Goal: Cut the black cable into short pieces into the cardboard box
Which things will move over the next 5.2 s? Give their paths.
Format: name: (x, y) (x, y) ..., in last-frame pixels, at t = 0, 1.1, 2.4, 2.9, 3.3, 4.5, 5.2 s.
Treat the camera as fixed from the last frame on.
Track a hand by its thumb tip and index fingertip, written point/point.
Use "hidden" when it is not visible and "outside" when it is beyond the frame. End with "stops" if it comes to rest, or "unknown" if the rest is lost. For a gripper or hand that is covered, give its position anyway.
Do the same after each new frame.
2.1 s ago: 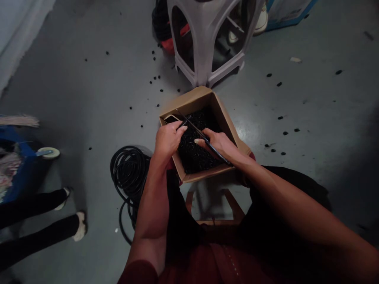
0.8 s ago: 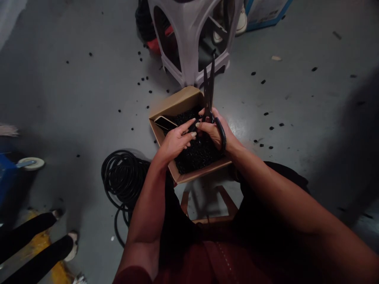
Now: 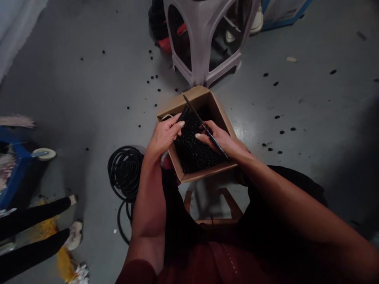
large black scissors: (205, 129) (202, 134) (202, 137) (202, 138) (199, 143) (199, 146) (206, 127)
black corrugated cable: (182, 116) (180, 122) (182, 125) (182, 126) (180, 131) (185, 129) (174, 114)
left hand: (184, 123)/(189, 117) (181, 127)/(186, 121) (182, 131)/(186, 128) (181, 132)/(186, 130) (180, 135)/(178, 142) (184, 135)/(182, 143) (184, 123)/(182, 118)
right hand: (196, 136)/(200, 129) (195, 142)/(197, 134) (197, 141)/(200, 139) (197, 141)/(199, 140) (194, 147)/(196, 146) (192, 148)/(195, 150) (198, 133)/(201, 133)

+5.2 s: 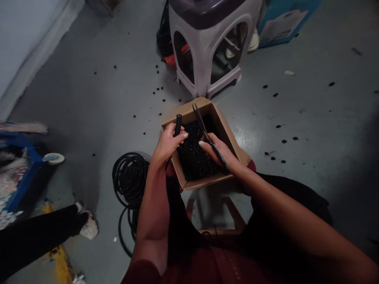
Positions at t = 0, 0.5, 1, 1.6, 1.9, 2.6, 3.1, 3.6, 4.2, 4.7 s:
large black scissors: (207, 138) (208, 137) (211, 137) (206, 141) (203, 141) (204, 144) (205, 145) stops
black corrugated cable: (178, 125) (181, 124) (181, 119) (185, 121) (186, 124) (189, 133) (191, 132) stops
left hand: (187, 134)/(185, 129) (185, 133)/(187, 121) (182, 126)/(184, 120) (185, 124)/(190, 126) (187, 127)/(191, 130) (190, 135)/(195, 136) (190, 135)/(195, 136) (191, 135)/(195, 136) (195, 139)/(197, 141) (193, 138)/(195, 139)
right hand: (200, 143)/(202, 143) (201, 143)/(203, 141) (203, 142)/(205, 138) (198, 147)/(199, 142) (197, 150)/(196, 147) (197, 155)/(198, 146) (199, 150)/(200, 148) stops

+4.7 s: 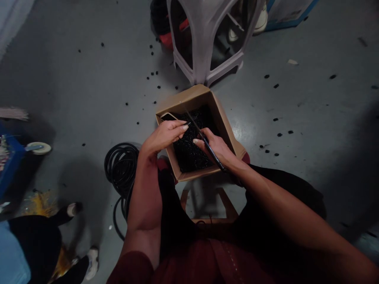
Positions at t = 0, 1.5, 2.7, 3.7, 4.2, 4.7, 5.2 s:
large black scissors: (203, 138) (211, 125) (234, 111) (208, 131) (206, 134) (206, 135) (203, 136)
black corrugated cable: (188, 125) (188, 123) (197, 111) (184, 115) (183, 122) (184, 124) (182, 126)
left hand: (189, 128)/(192, 129) (188, 132)/(196, 123) (198, 122)/(199, 121) (182, 123)/(188, 115) (180, 128)/(185, 119) (182, 130)/(186, 121) (180, 131)/(184, 124)
right hand: (195, 141)/(198, 139) (201, 132)/(203, 132) (219, 117)/(221, 113) (200, 137)/(201, 129) (198, 143)/(200, 133) (198, 140)/(201, 135) (199, 141)/(200, 138)

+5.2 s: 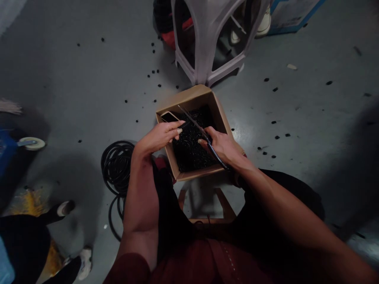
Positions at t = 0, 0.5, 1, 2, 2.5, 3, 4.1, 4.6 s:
large black scissors: (205, 136) (204, 141) (203, 142) (247, 108) (241, 108) (238, 110) (206, 128) (209, 127)
black corrugated cable: (184, 125) (185, 128) (186, 128) (218, 131) (209, 121) (210, 121) (185, 103) (190, 106)
left hand: (182, 130)/(186, 122) (182, 133)/(187, 130) (185, 133)/(185, 139) (215, 142)/(217, 129) (202, 127)/(205, 121) (207, 125)/(207, 124) (181, 108)/(185, 106) (186, 110)/(191, 109)
right hand: (200, 140)/(202, 137) (198, 145)/(200, 143) (197, 145)/(201, 150) (229, 121)/(236, 108) (225, 119)/(233, 111) (222, 116)/(228, 112) (199, 136)/(199, 131) (199, 136)/(200, 131)

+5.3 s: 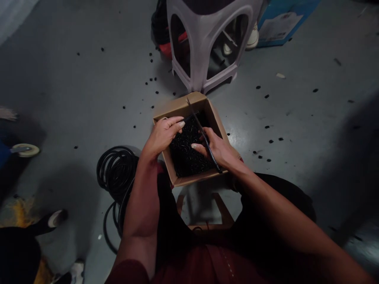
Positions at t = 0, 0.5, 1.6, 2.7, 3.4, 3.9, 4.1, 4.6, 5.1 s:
large black scissors: (204, 136) (203, 136) (202, 140) (200, 143) (205, 138) stops
black corrugated cable: (186, 119) (186, 121) (185, 125) (180, 131) (180, 123) (178, 115) (180, 116) (182, 122) (183, 124)
left hand: (184, 122)/(188, 123) (183, 125)/(188, 126) (183, 128)/(187, 128) (180, 134)/(181, 137) (181, 130)/(186, 127) (179, 124)/(183, 119) (180, 126)/(185, 120) (182, 128)/(186, 119) (182, 130)/(185, 120)
right hand: (193, 145)/(197, 133) (197, 142)/(199, 139) (194, 145)/(196, 139) (194, 148)/(199, 149) (198, 141)/(200, 143) (197, 144)/(200, 137) stops

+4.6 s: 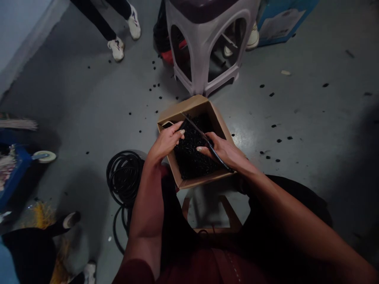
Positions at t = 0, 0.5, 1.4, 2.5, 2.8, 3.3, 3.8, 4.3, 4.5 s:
black corrugated cable: (183, 125) (185, 127) (184, 128) (184, 131) (188, 133) (189, 134) (186, 142) (188, 134) (189, 132)
left hand: (183, 132)/(188, 122) (184, 133)/(187, 123) (183, 134)/(188, 125) (182, 136)/(187, 126) (186, 138)/(190, 130) (188, 139)/(192, 130) (194, 132)/(195, 140) unknown
right hand: (198, 148)/(202, 140) (199, 147)/(204, 139) (200, 148)/(203, 139) (204, 149)/(203, 139) (200, 148)/(203, 138) (204, 148)/(204, 142) stops

